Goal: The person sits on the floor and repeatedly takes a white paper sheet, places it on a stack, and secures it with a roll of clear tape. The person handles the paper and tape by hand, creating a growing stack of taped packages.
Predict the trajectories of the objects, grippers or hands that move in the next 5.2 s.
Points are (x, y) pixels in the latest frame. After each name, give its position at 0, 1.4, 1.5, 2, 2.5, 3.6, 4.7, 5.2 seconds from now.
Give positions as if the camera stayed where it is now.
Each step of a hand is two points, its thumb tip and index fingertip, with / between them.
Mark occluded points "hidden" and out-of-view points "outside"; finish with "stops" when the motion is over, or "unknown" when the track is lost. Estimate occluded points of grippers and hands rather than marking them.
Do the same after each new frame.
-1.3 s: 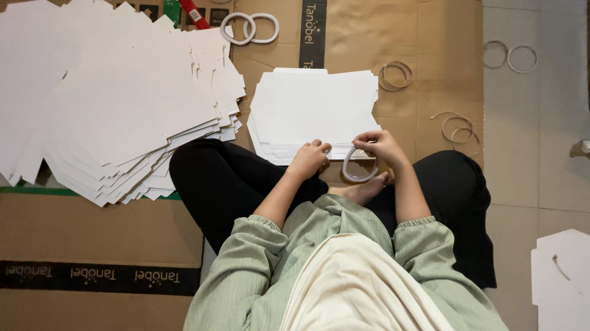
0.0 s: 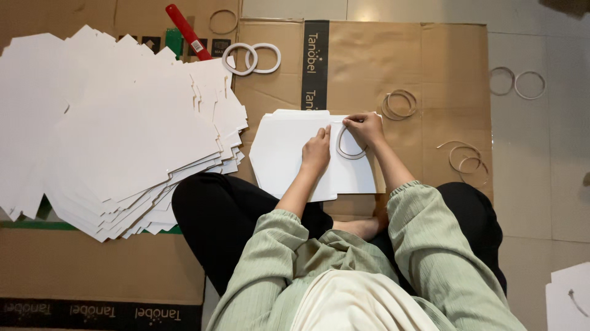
roll of tape: (352, 142) (407, 129) (409, 119) (394, 170) (410, 177) (350, 162) (387, 142) (392, 133)
white die-cut paper sheet: (313, 156) (319, 159) (319, 159) (316, 166) (237, 72) (131, 134) stops
white die-cut paper sheet: hidden hidden hidden hidden (318, 190) (310, 161) (315, 160) (317, 161)
left hand: (323, 146)/(328, 126) (370, 139)/(377, 126) (371, 139)/(377, 128) (323, 205)/(343, 182) (204, 164)/(208, 144) (328, 156)/(321, 135) (320, 148)/(329, 127) (361, 141)/(369, 126)
right hand: (345, 121)/(347, 116) (385, 119)/(385, 119) (380, 120)/(382, 119) (394, 159)/(397, 158) (413, 161)/(406, 157) (342, 143)/(341, 122) (376, 127)/(380, 123) (381, 126)/(387, 113)

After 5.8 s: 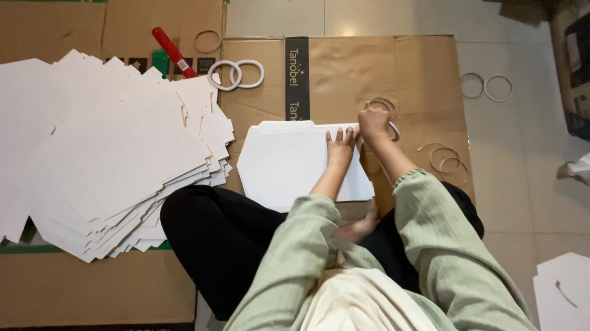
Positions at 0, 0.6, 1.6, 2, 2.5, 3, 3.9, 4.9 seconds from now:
roll of tape: (387, 131) (374, 161) (329, 151) (329, 147) (335, 142) (391, 142) (361, 155) (364, 148)
white die-cut paper sheet: (304, 167) (302, 167) (123, 150) stops
left hand: (348, 145)/(357, 133) (305, 211)/(313, 199) (167, 184)/(168, 174) (301, 147)/(307, 137) (303, 148)/(310, 134) (305, 147)/(307, 133) (305, 141)/(304, 130) (310, 134)/(308, 135)
right hand: (367, 118)/(368, 119) (389, 152)/(393, 146) (322, 137)/(318, 121) (319, 134)/(316, 121) (325, 126)/(328, 122) (377, 129)/(380, 126) (354, 136)/(354, 135) (357, 129)/(359, 127)

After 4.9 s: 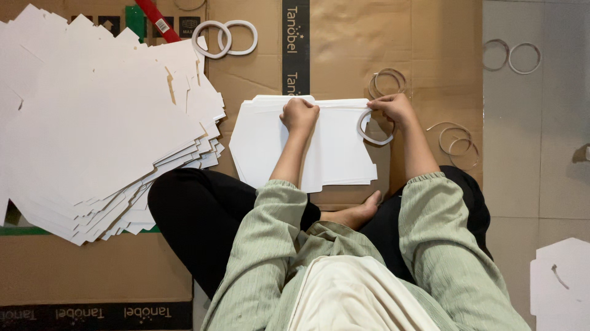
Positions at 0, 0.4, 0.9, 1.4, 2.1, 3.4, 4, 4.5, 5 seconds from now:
roll of tape: (376, 127) (378, 126) (376, 121) (388, 115) (400, 144) (334, 133) (376, 126) (382, 124) (407, 112)
white die-cut paper sheet: (301, 145) (302, 145) (302, 145) (306, 146) (305, 152) (97, 128) stops
left hand: (315, 109)/(313, 110) (316, 112)/(315, 108) (315, 110)/(306, 107) (356, 124)/(370, 106) (316, 192)/(330, 148) (167, 153)/(170, 148) (307, 130)/(318, 113) (348, 127)/(361, 112) (345, 138)/(361, 125)
right hand: (370, 105)/(372, 103) (368, 105)/(370, 101) (370, 107)/(377, 95) (373, 105)/(380, 95) (403, 133)/(398, 129) (328, 116)/(330, 100) (361, 107)/(365, 102) (369, 109)/(376, 104) (380, 105)/(380, 107)

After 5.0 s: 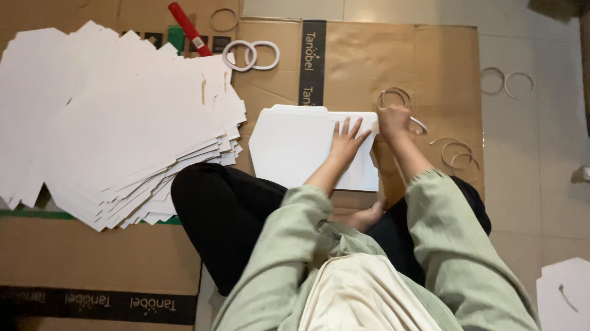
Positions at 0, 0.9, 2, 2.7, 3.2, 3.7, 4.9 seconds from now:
roll of tape: (412, 123) (382, 161) (384, 136) (408, 125) (390, 166) (395, 167) (342, 133)
white die-cut paper sheet: (313, 151) (153, 72) (136, 121) (136, 121) (136, 121) (136, 121) hidden
white die-cut paper sheet: hidden (315, 158) (314, 148) (315, 148) (313, 153) (313, 153) (141, 117)
left hand: (355, 142)/(370, 131) (143, 143)/(138, 114) (319, 132)/(327, 117) (364, 135)/(374, 122) (312, 191)/(334, 163) (315, 197)/(317, 189) (321, 125)/(329, 114)
right hand: (387, 116)/(387, 118) (384, 147)/(381, 140) (373, 117)/(375, 114) (374, 119)/(381, 117) (386, 149)/(387, 147) (398, 154)/(397, 153) (336, 116)/(335, 105)

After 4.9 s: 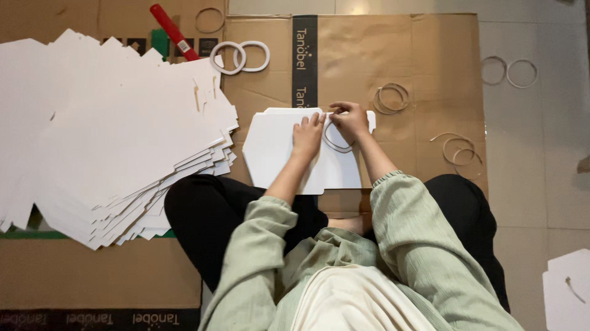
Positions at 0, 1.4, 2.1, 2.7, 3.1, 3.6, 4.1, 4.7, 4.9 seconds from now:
roll of tape: (339, 135) (400, 156) (400, 172) (388, 180) (348, 210) (343, 209) (394, 202) (406, 193) (404, 180)
white die-cut paper sheet: (307, 152) (316, 152) (311, 158) (160, 115) (124, 150) (120, 158) stops
left hand: (317, 129)/(324, 116) (332, 192)/(342, 154) (314, 197)/(313, 195) (149, 178)/(147, 172) (136, 204)/(139, 198) (326, 207)/(329, 192) (322, 207)/(324, 190) (358, 202)/(372, 188) (359, 199)/(369, 186)
right hand: (332, 118)/(331, 106) (394, 142)/(396, 140) (401, 160)/(396, 158) (396, 167)/(390, 157) (336, 194)/(338, 176) (333, 191)/(332, 182) (378, 191)/(382, 182) (373, 181)/(384, 174) (375, 176)/(376, 175)

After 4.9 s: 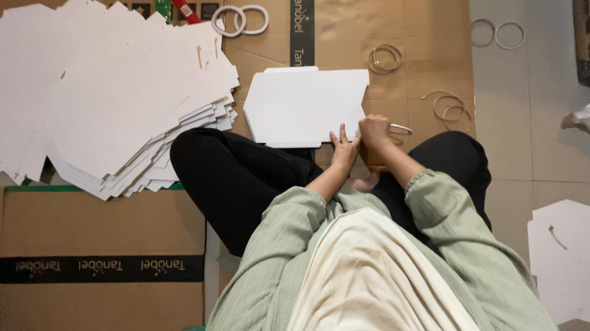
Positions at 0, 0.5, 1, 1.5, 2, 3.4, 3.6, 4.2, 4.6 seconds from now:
roll of tape: (396, 128) (361, 139) (342, 151) (343, 151) (379, 151) (341, 155) (342, 154) (366, 145) (336, 154)
white die-cut paper sheet: (307, 107) (308, 104) (306, 100) (305, 99) (305, 99) (305, 95) stops
left hand: (354, 146)/(363, 134) (313, 145)/(323, 144) (312, 139)/(317, 136) (322, 143)/(322, 138) (341, 152)/(344, 145) (315, 138)/(316, 139) (312, 136)/(314, 136) (321, 147)/(321, 134) (303, 146)/(312, 132)
right hand: (369, 126)/(371, 125) (355, 124)/(349, 117) (334, 139)/(338, 121) (333, 135)/(336, 132) (371, 135)/(372, 132) (332, 140)/(331, 128) (333, 138)/(333, 127) (354, 131)/(355, 126) (327, 137)/(329, 132)

